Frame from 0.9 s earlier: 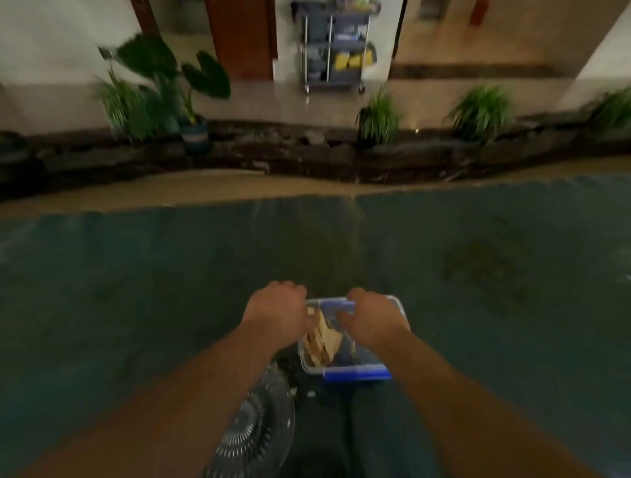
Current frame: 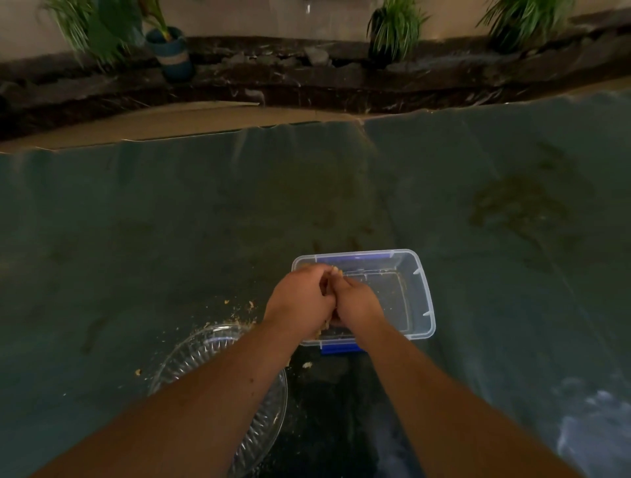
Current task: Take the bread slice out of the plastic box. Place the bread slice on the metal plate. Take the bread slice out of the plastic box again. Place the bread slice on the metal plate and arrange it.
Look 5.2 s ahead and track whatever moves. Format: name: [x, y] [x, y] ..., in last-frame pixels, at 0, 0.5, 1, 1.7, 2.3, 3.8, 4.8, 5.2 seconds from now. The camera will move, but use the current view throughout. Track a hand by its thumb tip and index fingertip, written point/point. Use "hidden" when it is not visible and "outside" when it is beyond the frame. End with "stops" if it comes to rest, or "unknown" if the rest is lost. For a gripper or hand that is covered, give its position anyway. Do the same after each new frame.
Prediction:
toasted bread slice: [298, 287] [289, 273] [183, 375] [179, 371] [184, 365] [184, 365] [185, 357] [186, 357]
toasted bread slice: [313, 279] [307, 264] [255, 364] [256, 369] [260, 362] [260, 362] [250, 346] [243, 348]
toasted bread slice: hidden [276, 316] [276, 316] [276, 316] [298, 309] [170, 419] [165, 446] [171, 451]
toasted bread slice: hidden [294, 314] [294, 314] [294, 314] [313, 303] [231, 414] [234, 440] [232, 432]
left hand: [335, 289]/[336, 267] [299, 270]/[290, 254] [166, 373]/[155, 347] [217, 360]/[215, 354] [309, 289]/[298, 283] [198, 414]/[188, 368] [201, 403]/[200, 372] [199, 443]/[194, 403]
right hand: [336, 270]/[322, 291] [300, 254]/[288, 269] [252, 358]/[267, 340] [240, 332]/[243, 322] [316, 292]/[313, 304] [234, 405]/[240, 361] [240, 388]/[231, 357] [224, 460]/[239, 398]

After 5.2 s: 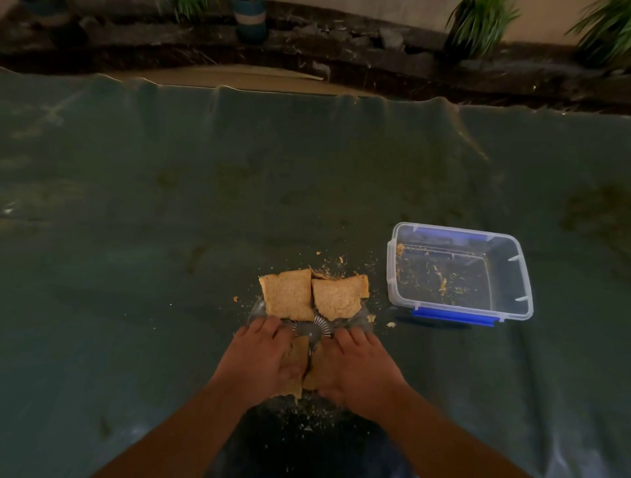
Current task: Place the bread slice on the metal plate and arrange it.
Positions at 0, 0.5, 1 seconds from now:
left hand: [297, 369]/[288, 336] [312, 358]/[305, 307] [308, 355]/[308, 316]
right hand: [319, 388]/[328, 340] [319, 346]/[328, 304] [320, 353]/[327, 318]

